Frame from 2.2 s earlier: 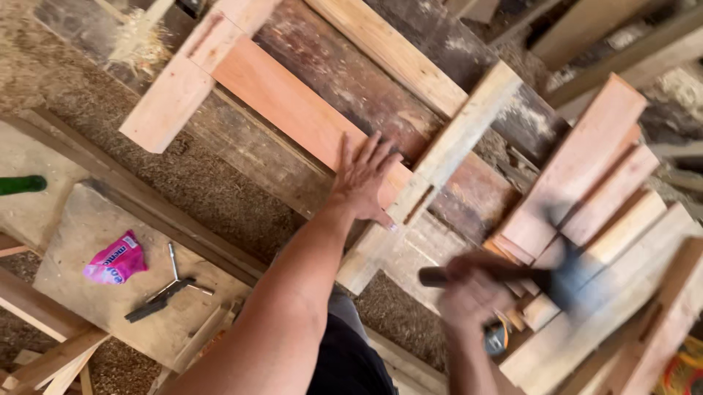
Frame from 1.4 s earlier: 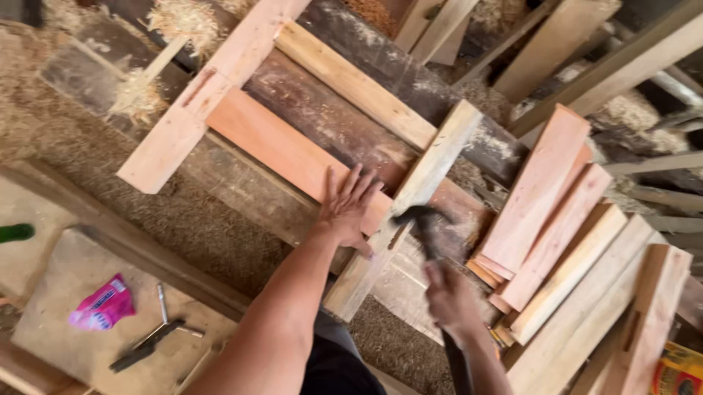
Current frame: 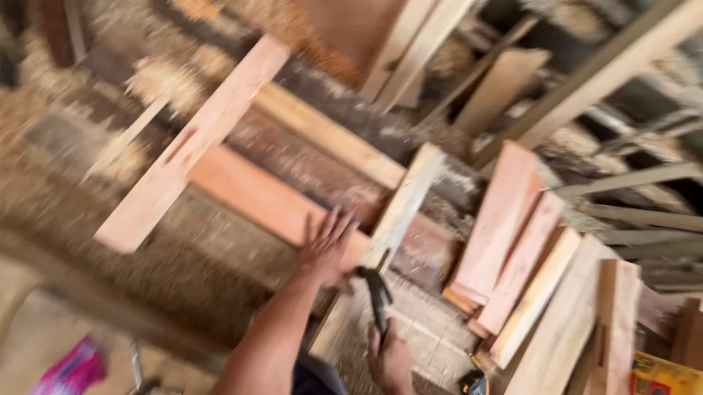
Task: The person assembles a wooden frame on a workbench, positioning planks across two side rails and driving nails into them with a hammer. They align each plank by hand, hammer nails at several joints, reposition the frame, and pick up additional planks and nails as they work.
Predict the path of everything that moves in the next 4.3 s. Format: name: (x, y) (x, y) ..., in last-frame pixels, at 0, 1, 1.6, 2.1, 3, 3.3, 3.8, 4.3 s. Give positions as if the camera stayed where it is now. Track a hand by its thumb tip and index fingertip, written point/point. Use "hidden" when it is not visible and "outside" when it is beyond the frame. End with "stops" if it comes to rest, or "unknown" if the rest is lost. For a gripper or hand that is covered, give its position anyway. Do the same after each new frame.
black claw hammer: (379, 313) (401, 281) (432, 252) (462, 219) (438, 196) (489, 166) (563, 147) (527, 202)
wooden frame with two rails and two crosspieces: (280, 203) (284, 223) (291, 188) (281, 186) (281, 185) (283, 182) (283, 189) (280, 191)
left hand: (348, 296)/(353, 218) (346, 180)/(348, 145) (412, 192)/(401, 133) (411, 200)/(397, 144) (410, 195)/(396, 139) (407, 198)/(396, 138) stops
right hand: (372, 325)/(381, 327) (369, 284)/(388, 291) (416, 252)/(420, 260) (445, 208)/(447, 205) (432, 197)/(435, 204) (483, 169)/(472, 181) (519, 172)/(510, 165) (463, 196)/(463, 194)

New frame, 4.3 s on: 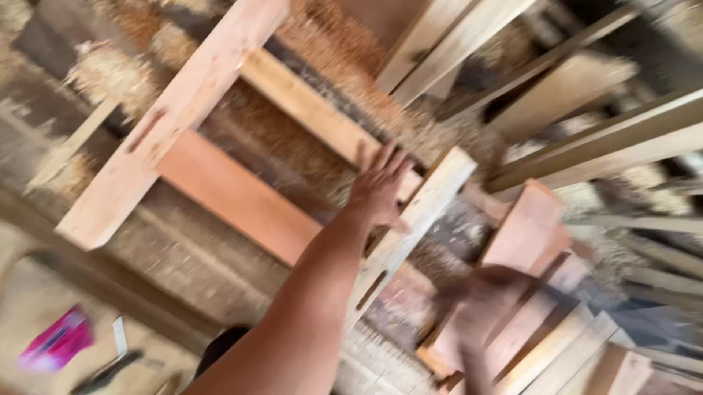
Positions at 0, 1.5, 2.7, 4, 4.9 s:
black claw hammer: (544, 294) (329, 124) (292, 80) (293, 60) (370, 301)
wooden frame with two rails and two crosspieces: (255, 208) (269, 203) (268, 205) (263, 188) (279, 202)
left hand: (400, 239)/(406, 161) (281, 92)/(235, 59) (279, 98)/(228, 57) (271, 71)/(203, 30) (340, 268)/(351, 217)
right hand: (465, 264)/(469, 254) (313, 135)/(321, 155) (285, 91)/(294, 107) (255, 74)/(269, 84) (346, 303)/(349, 308)

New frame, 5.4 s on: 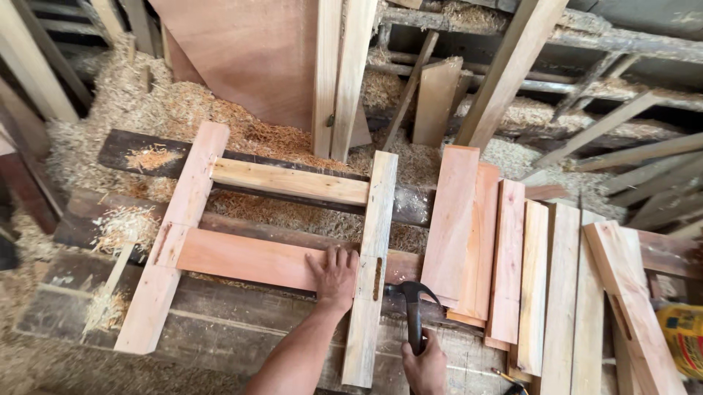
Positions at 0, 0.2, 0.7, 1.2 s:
black claw hammer: (414, 324) (407, 316) (390, 315) (390, 315)
wooden frame with two rails and two crosspieces: (269, 259) (261, 256) (215, 227) (49, 235)
left hand: (342, 285)/(353, 247) (350, 288)/(345, 245) (296, 215)/(303, 174) (109, 174)/(117, 119)
right hand: (406, 342)/(419, 329) (399, 316)/(411, 306) (361, 234)/(336, 239) (117, 194)/(119, 179)

